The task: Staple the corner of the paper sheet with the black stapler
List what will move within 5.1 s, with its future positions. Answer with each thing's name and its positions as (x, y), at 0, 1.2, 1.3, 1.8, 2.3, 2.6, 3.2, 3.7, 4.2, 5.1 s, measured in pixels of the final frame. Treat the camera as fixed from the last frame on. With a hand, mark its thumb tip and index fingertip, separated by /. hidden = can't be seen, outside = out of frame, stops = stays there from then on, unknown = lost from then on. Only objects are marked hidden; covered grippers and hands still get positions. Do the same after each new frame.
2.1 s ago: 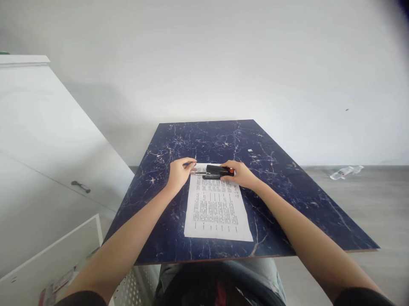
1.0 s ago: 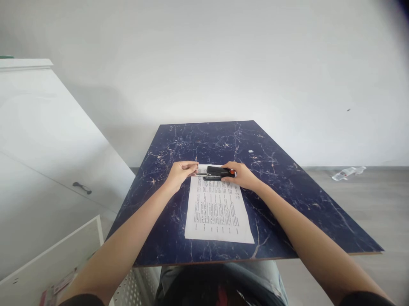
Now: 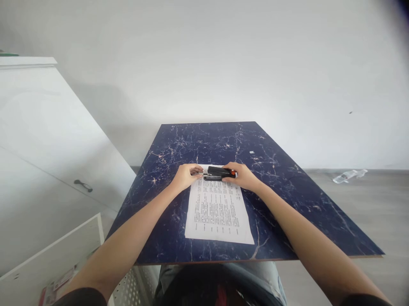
black stapler with orange button: (220, 174) (220, 173) (221, 173) (222, 173) (220, 173) (223, 171) (243, 161) (244, 164) (242, 167) (237, 166)
printed paper sheet: (217, 207) (217, 207) (217, 207) (221, 206) (218, 204) (218, 204) (211, 200) (203, 198) (206, 202) (207, 204)
left hand: (203, 177)/(205, 172) (205, 179)/(204, 173) (207, 180)/(205, 173) (210, 181)/(209, 174) (200, 172)/(202, 167) (201, 172)/(202, 165) (196, 171)/(198, 162) (191, 169)/(192, 163) (195, 172)/(198, 166) (196, 173)/(199, 167)
right hand: (224, 179)/(222, 171) (226, 181)/(224, 169) (226, 181)/(224, 169) (226, 180)/(224, 169) (223, 179)/(220, 169) (227, 171)/(225, 165) (246, 162)/(245, 158) (247, 167)/(246, 162) (244, 169)/(242, 164) (237, 153)/(236, 159)

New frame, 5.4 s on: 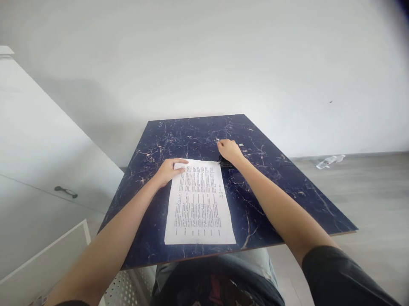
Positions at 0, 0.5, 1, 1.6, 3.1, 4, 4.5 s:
black stapler with orange button: (226, 162) (228, 161) (228, 161) (236, 159) (232, 155) (195, 174) (167, 174)
printed paper sheet: (198, 201) (199, 202) (198, 202) (199, 201) (199, 202) (188, 195) (159, 205)
left hand: (185, 170)/(188, 164) (186, 170)/(188, 164) (185, 170)/(188, 164) (185, 170)/(188, 164) (185, 170)/(190, 165) (227, 221)/(226, 231) (247, 297)/(238, 292)
right hand: (217, 143)/(218, 151) (217, 147)/(218, 151) (217, 148)/(218, 151) (218, 154)/(217, 155) (234, 158)/(236, 157) (198, 184)/(200, 177) (175, 176)/(174, 162)

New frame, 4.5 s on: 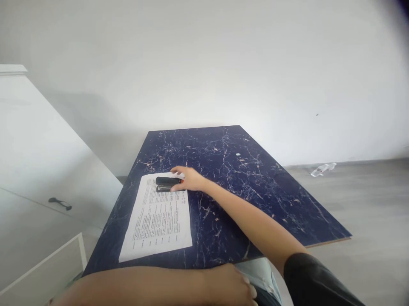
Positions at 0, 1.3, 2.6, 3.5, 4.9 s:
black stapler with orange button: (168, 184) (171, 184) (259, 176) (261, 175) (269, 175)
printed paper sheet: (160, 215) (159, 214) (261, 196) (257, 191) (270, 199)
left hand: outside (209, 227)/(199, 208) (287, 223)/(276, 202) (294, 224)/(281, 203) (225, 182)/(213, 194)
right hand: (176, 185)/(175, 172) (238, 155)/(237, 156) (258, 177)/(259, 175) (240, 153)/(240, 152) (279, 168)/(276, 167)

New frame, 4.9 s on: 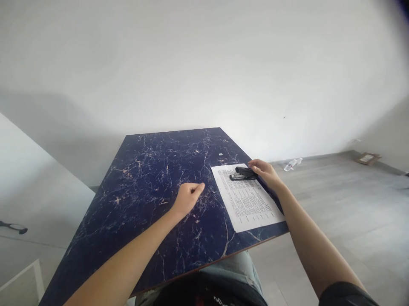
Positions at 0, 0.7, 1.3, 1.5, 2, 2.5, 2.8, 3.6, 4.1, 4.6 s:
black stapler with orange button: (243, 173) (249, 166) (249, 164) (250, 165) (248, 167) (243, 171) (241, 172) (243, 170) (245, 168) (252, 164)
left hand: (203, 184)/(191, 197) (186, 173)/(185, 184) (190, 175)/(193, 183) stops
right hand: (251, 167)/(249, 166) (248, 170)/(248, 167) (249, 166)/(248, 166) (249, 166)/(248, 166) (247, 168)/(247, 167) (242, 174)/(242, 169) (242, 175)/(242, 171) (243, 173)/(243, 169) (246, 171)/(246, 167) (251, 166)/(250, 163)

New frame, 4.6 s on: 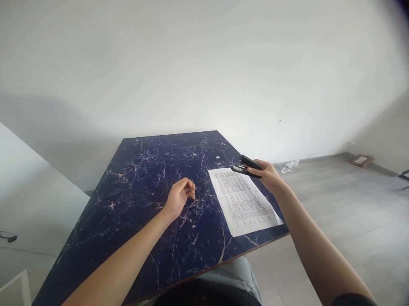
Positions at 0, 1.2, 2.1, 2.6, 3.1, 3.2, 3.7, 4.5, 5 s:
black stapler with orange button: (248, 167) (219, 175) (220, 175) (233, 170) (230, 174) (225, 175) (144, 195) (119, 199) (119, 199)
printed paper sheet: (243, 201) (243, 201) (243, 201) (243, 201) (236, 200) (233, 201) (154, 226) (122, 239) (132, 235)
small strip of staples: (218, 158) (218, 158) (218, 158) (218, 158) (218, 158) (218, 158) (218, 158) (215, 157) (149, 165)
left hand: (188, 180)/(192, 186) (189, 178)/(200, 176) (189, 179)/(200, 177) (196, 184)/(205, 186) (232, 225)/(236, 211) (226, 228)/(229, 214) (156, 253)/(154, 243) (168, 229)/(173, 221) (174, 228)/(177, 221)
right hand: (247, 169)/(246, 166) (221, 177)/(218, 173) (222, 177)/(219, 173) (232, 171)/(235, 168) (231, 181)/(230, 171) (229, 182)/(226, 173) (158, 201)/(151, 193) (216, 159)/(213, 155) (150, 168)/(148, 166)

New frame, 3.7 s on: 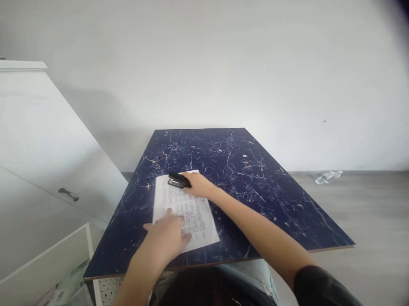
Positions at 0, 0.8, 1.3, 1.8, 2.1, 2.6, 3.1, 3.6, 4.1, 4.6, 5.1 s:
black stapler with orange button: (180, 180) (160, 180) (160, 180) (160, 180) (160, 180) (160, 180) (160, 180) (164, 181) (176, 179) (193, 179) (210, 176)
printed paper sheet: (183, 210) (156, 215) (162, 214) (162, 214) (162, 214) (162, 214) (162, 214) (162, 214) (176, 211) (197, 210) (217, 211)
small strip of staples: (245, 156) (243, 155) (179, 155) hidden hidden hidden hidden hidden hidden hidden hidden
left hand: (188, 232)/(184, 224) (198, 215)/(202, 209) (203, 216)/(205, 209) (202, 215)/(205, 209) (203, 214)/(206, 207) (200, 183)/(199, 187) (143, 156)/(147, 163) (151, 166)/(155, 169) (154, 171)/(158, 172) (164, 175)/(167, 175) (193, 168)/(198, 171)
right hand: (188, 188)/(182, 180) (244, 157)/(242, 152) (180, 158)/(178, 156) (178, 161)/(177, 160) (216, 175)/(216, 178) (218, 176)/(217, 178) (187, 184)/(189, 181) (169, 191)/(172, 183) (183, 187)/(184, 182) (201, 186)/(199, 182) (217, 179)/(215, 174)

